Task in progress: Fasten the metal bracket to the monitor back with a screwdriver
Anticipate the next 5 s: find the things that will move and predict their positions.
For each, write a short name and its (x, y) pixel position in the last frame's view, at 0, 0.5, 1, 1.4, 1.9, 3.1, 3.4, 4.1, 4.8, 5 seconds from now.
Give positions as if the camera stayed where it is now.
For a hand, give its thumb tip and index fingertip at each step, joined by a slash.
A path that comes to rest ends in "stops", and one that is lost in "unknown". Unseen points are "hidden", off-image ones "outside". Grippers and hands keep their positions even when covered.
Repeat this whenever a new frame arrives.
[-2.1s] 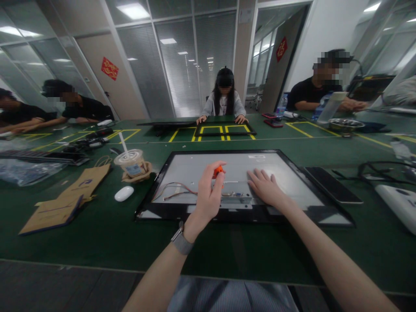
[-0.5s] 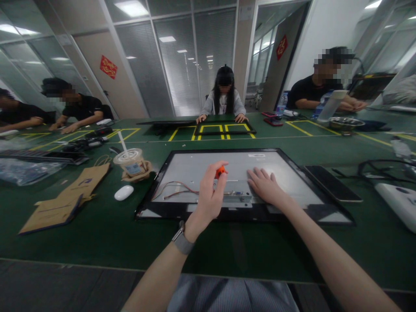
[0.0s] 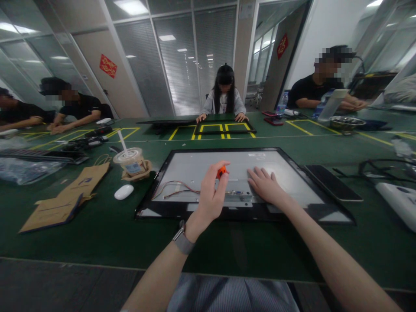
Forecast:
left hand: (225, 175)/(230, 165) (225, 175)/(230, 165) (226, 175)/(231, 166) (230, 178)/(235, 169) (226, 175)/(230, 169) (214, 165)/(221, 163) (216, 167)/(221, 167) (210, 164)/(216, 162) (208, 164)/(216, 160) (212, 165)/(218, 161)

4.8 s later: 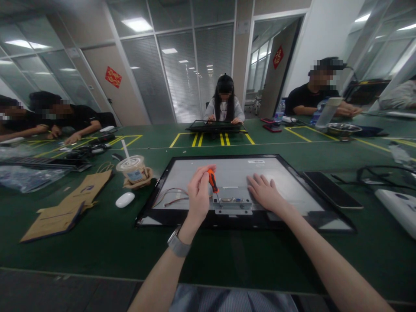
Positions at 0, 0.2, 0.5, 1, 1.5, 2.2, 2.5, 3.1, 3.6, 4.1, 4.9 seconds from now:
left hand: (207, 171)/(216, 167) (212, 173)/(217, 168) (209, 172)/(217, 169) (209, 172)/(216, 168) (207, 172)/(215, 166) (215, 174)/(217, 168) (206, 172)/(215, 165) (209, 171)/(215, 168) (210, 171)/(215, 168) (211, 172)/(216, 168) (216, 174)/(219, 174)

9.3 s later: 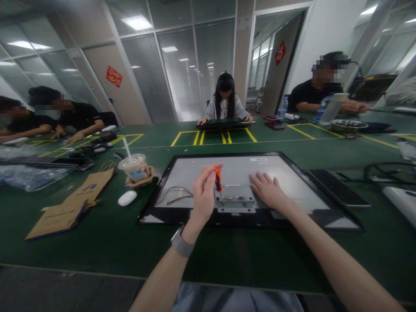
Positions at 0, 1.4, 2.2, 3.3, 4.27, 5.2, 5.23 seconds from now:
orange and black screwdriver: (218, 185) (219, 187) (225, 199) (221, 188) (220, 184) stops
left hand: (214, 171)/(223, 167) (221, 173)/(223, 170) (226, 192)/(232, 185) (236, 167)/(216, 180) (222, 162)/(219, 164) (228, 166)/(225, 172) (229, 166)/(224, 172)
right hand: (253, 184)/(251, 176) (253, 185)/(251, 176) (253, 185)/(250, 176) (253, 185)/(249, 176) (252, 184)/(249, 176) (248, 185)/(242, 176) (248, 185)/(241, 176)

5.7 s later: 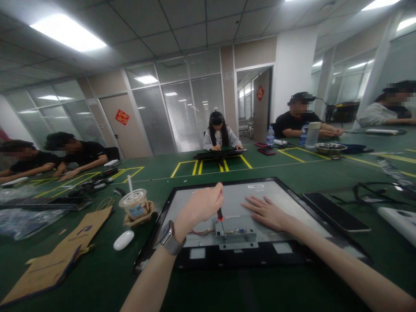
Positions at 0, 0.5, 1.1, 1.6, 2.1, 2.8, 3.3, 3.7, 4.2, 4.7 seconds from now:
left hand: (220, 195)/(220, 199) (224, 197)/(223, 208) (218, 198)/(217, 206) (219, 201)/(216, 211) (219, 198)/(217, 206) (207, 198)/(208, 202) (212, 195)/(212, 201) (219, 197)/(214, 201) (220, 199)/(215, 200) (231, 202)/(224, 207)

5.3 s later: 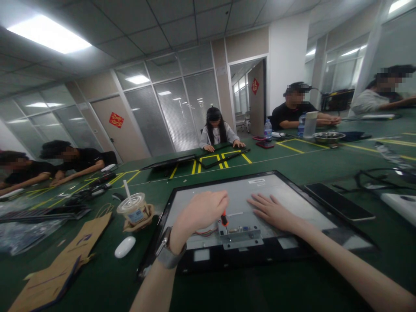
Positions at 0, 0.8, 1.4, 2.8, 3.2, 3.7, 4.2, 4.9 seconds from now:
left hand: (224, 199)/(223, 210) (235, 194)/(220, 212) (233, 196)/(226, 208) (227, 206)/(225, 205) (223, 199)/(222, 205) (229, 203)/(225, 202) (225, 215)/(231, 209) (224, 215)/(230, 210)

